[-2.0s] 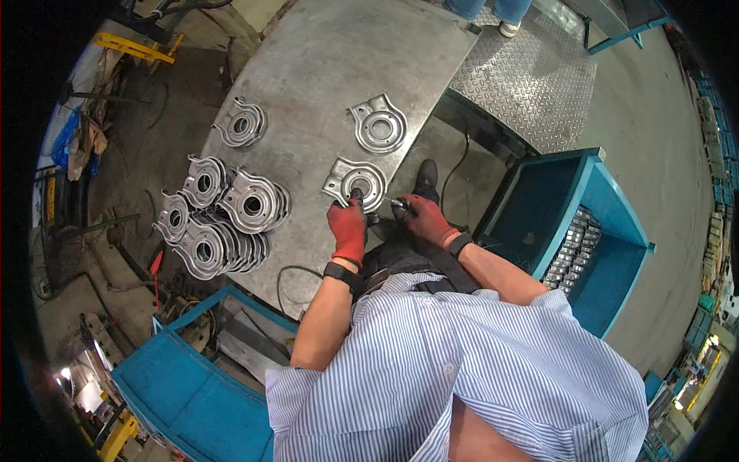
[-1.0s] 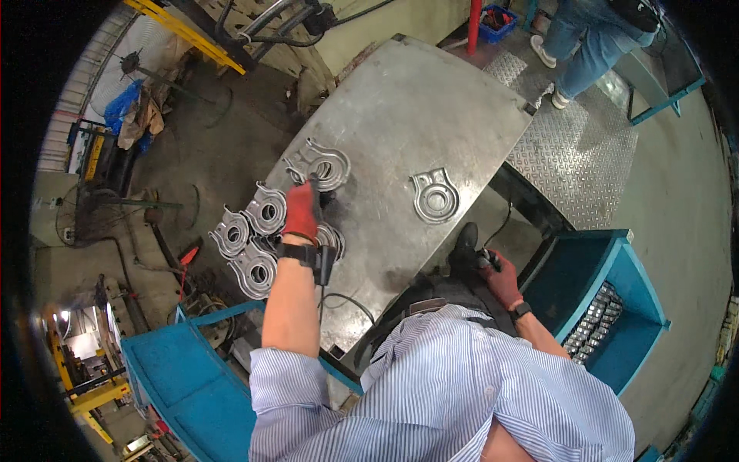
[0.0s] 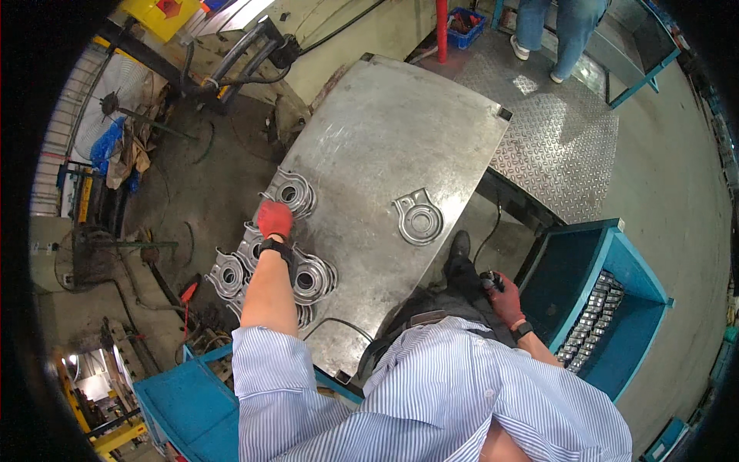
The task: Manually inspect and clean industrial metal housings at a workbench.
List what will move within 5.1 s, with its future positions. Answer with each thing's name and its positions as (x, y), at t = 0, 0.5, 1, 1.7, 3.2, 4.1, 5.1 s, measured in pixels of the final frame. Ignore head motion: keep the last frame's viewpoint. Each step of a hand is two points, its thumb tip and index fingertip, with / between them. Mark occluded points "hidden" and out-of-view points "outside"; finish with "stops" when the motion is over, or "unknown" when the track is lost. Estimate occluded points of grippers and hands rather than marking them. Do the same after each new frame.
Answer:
small handheld deburring tool: (494, 281) (490, 276) (493, 276) (484, 273) (452, 268) (448, 269) (475, 260)
stamped metal housing: (419, 218) (419, 218) (419, 218) (418, 216) (418, 242) (417, 242) (396, 229)
left hand: (285, 206)/(281, 211) (274, 212)/(273, 212) (297, 199)/(289, 199) (421, 223)/(402, 228) (417, 253)/(410, 253) (418, 253)/(408, 253) (385, 235)/(380, 237)
right hand: (493, 286)/(494, 275) (489, 283)/(491, 271) (492, 283)/(494, 272) (483, 283)/(484, 271) (454, 283)/(454, 265) (453, 282)/(454, 265) (475, 267)/(477, 251)

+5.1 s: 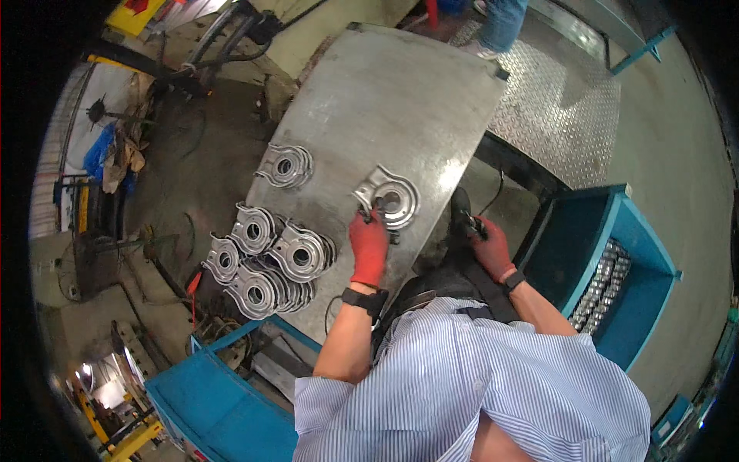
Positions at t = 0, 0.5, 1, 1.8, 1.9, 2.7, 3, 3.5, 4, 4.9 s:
small handheld deburring tool: (476, 226) (493, 198) (496, 192) (505, 182) (505, 182) (516, 173) (524, 187) (540, 183) (538, 174) (526, 167)
stamped metal housing: (389, 199) (263, 175) (278, 172) (279, 182) (279, 181) (281, 169) stops
stamped metal housing: hidden hidden hidden hidden hidden outside outside outside outside (361, 169)
stamped metal housing: hidden hidden hidden hidden hidden outside outside hidden hidden (372, 169)
left hand: (377, 206)/(373, 209) (252, 189)/(253, 195) (273, 181)/(263, 187) (274, 193)/(268, 204) (275, 193)/(269, 204) outside outside outside outside (374, 188)/(372, 181)
right hand: (476, 234)/(477, 218) (488, 205)/(487, 192) (496, 196)/(493, 186) (503, 186)/(500, 178) (504, 185)/(501, 178) (516, 176)/(515, 174) (526, 190)/(525, 189) (536, 184)/(537, 187) (534, 177)/(534, 177) (522, 173)/(516, 169)

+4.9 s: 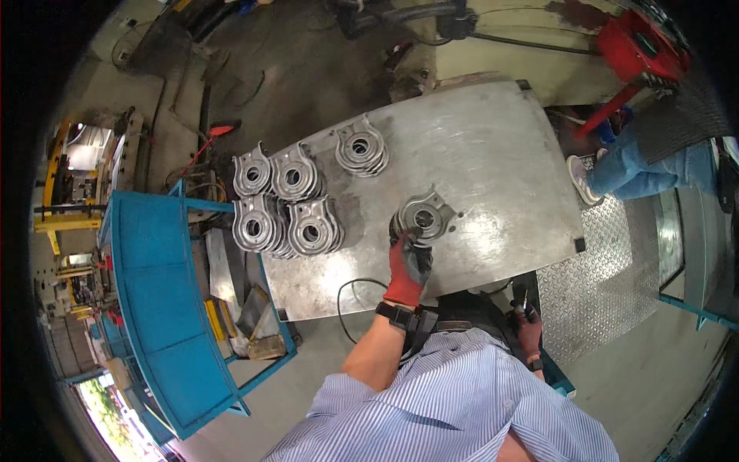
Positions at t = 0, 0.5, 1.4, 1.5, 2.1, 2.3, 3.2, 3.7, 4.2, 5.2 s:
small handheld deburring tool: (529, 312) (503, 321) (431, 329) (428, 326) (407, 306) (410, 307) (407, 308) (417, 308) (462, 324) (480, 326)
stamped metal housing: (420, 218) (428, 239) (395, 279) (394, 279) (397, 273) (398, 275) (397, 271) (397, 273) (373, 198) (364, 133)
stamped metal housing: (428, 221) (435, 238) stops
left hand: (417, 230)/(420, 223) (432, 235)/(423, 223) (394, 278)/(389, 268) (395, 279)/(390, 267) (395, 272)/(379, 268) (396, 273)/(382, 271) (394, 271)/(384, 266) (392, 273)/(384, 269) (355, 194)/(348, 193) (348, 136)/(337, 133)
right hand: (522, 313)/(522, 306) (498, 325)/(499, 319) (425, 337)/(435, 326) (423, 336)/(433, 324) (406, 318)/(413, 305) (407, 318)/(415, 306) (406, 322)/(414, 309) (414, 319)/(425, 308) (456, 327)/(467, 319) (475, 329)/(485, 321)

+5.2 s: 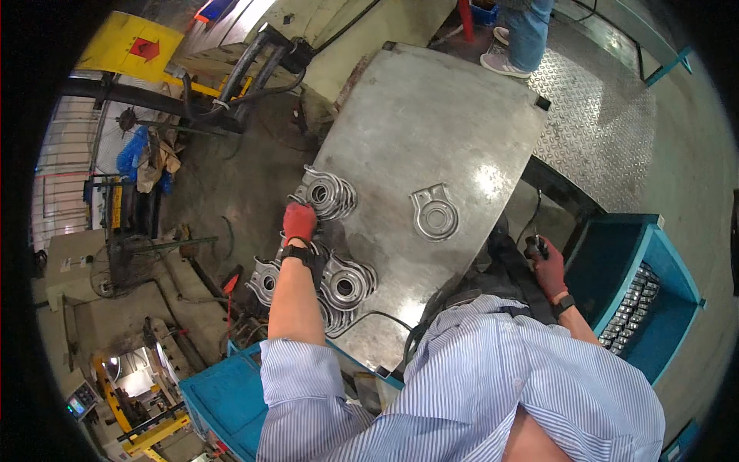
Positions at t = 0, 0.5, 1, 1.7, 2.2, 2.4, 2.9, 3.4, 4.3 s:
small handheld deburring tool: (540, 246) (542, 259) (524, 267) (487, 271) (489, 266) (488, 266) (495, 263) (484, 265) (529, 243)
stamped metal housing: (435, 214) (434, 213) (441, 226) (452, 246) (454, 246) (451, 245) (453, 245) (451, 245) (312, 190)
left hand: (314, 204)/(305, 210) (439, 220)/(405, 207) (443, 231)/(425, 227) (448, 255)/(443, 256) (452, 255)/(442, 260) (448, 254)/(436, 262) (449, 253)/(440, 256) (449, 253)/(441, 251) (311, 199)/(309, 202)
right hand: (539, 252)/(540, 238) (539, 266)/(543, 252) (523, 277)/(524, 259) (493, 282)/(492, 264) (495, 279)/(491, 262) (497, 280)/(492, 263) (495, 274)/(496, 256) (494, 281)/(491, 263) (527, 251)/(528, 237)

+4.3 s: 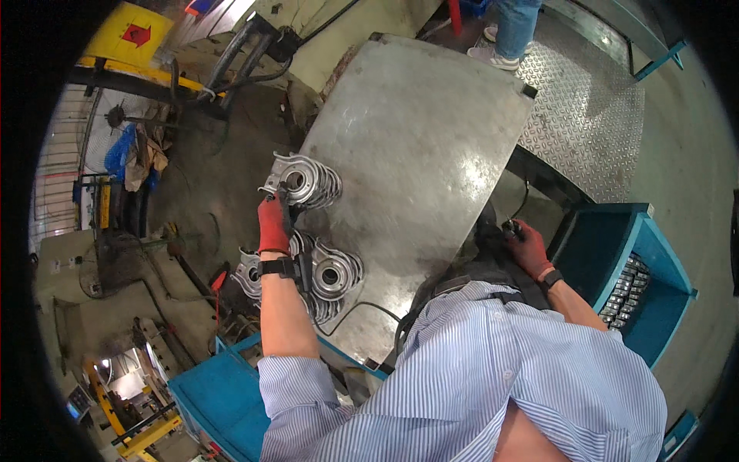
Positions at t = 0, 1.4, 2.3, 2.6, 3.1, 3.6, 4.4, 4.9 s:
small handheld deburring tool: (515, 230) (562, 208) (561, 207) (566, 212) (567, 208) (557, 193) (543, 215) (515, 266)
stamped metal housing: hidden outside outside outside outside (392, 105) (445, 190) (426, 230)
stamped metal housing: hidden outside outside outside outside (402, 115) (451, 192) (449, 184)
left hand: (293, 190)/(292, 194) outside outside outside outside (365, 103)/(377, 99) (436, 194)/(422, 194) (416, 242)/(416, 246)
right hand: (514, 238)/(514, 224) (561, 210)/(561, 207) (562, 208)/(562, 204) (566, 212)/(567, 209) (567, 212)/(566, 208) (554, 196)/(552, 191) (543, 222)/(540, 211) (513, 275)/(510, 262)

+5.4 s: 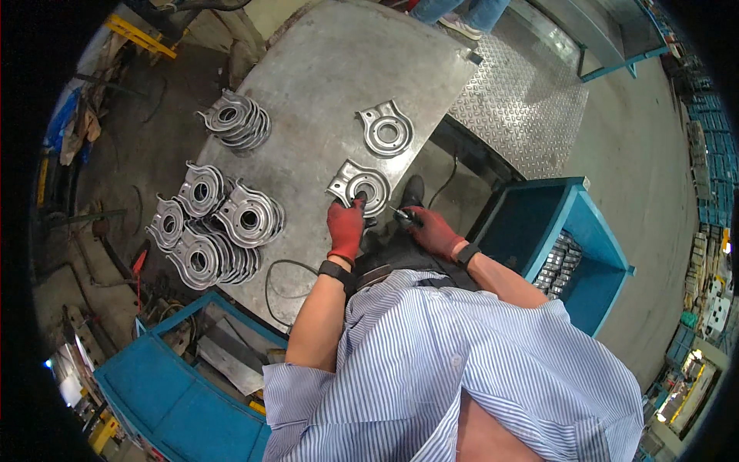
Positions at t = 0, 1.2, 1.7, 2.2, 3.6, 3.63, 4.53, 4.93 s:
small handheld deburring tool: (408, 216) (402, 213) (399, 214) (428, 207) (456, 191) (458, 191) (429, 204) (411, 204)
stamped metal housing: (361, 189) (363, 189) (363, 189) (323, 213) (285, 154) stops
stamped metal housing: (387, 131) (387, 131) (387, 131) (387, 131) (387, 131) (387, 131) (378, 168) (375, 175)
left hand: (364, 201)/(350, 207) (365, 198)/(352, 208) (364, 198)/(351, 205) (314, 220)/(308, 222) (367, 148)/(335, 143) (372, 147)/(340, 142) (370, 171)/(363, 175) (369, 182)/(360, 189)
right hand: (412, 226)/(408, 211) (411, 226)/(407, 209) (412, 225)/(405, 206) (428, 215)/(426, 198) (455, 200)/(456, 185) (455, 199)/(457, 185) (435, 214)/(431, 198) (417, 216)/(412, 200)

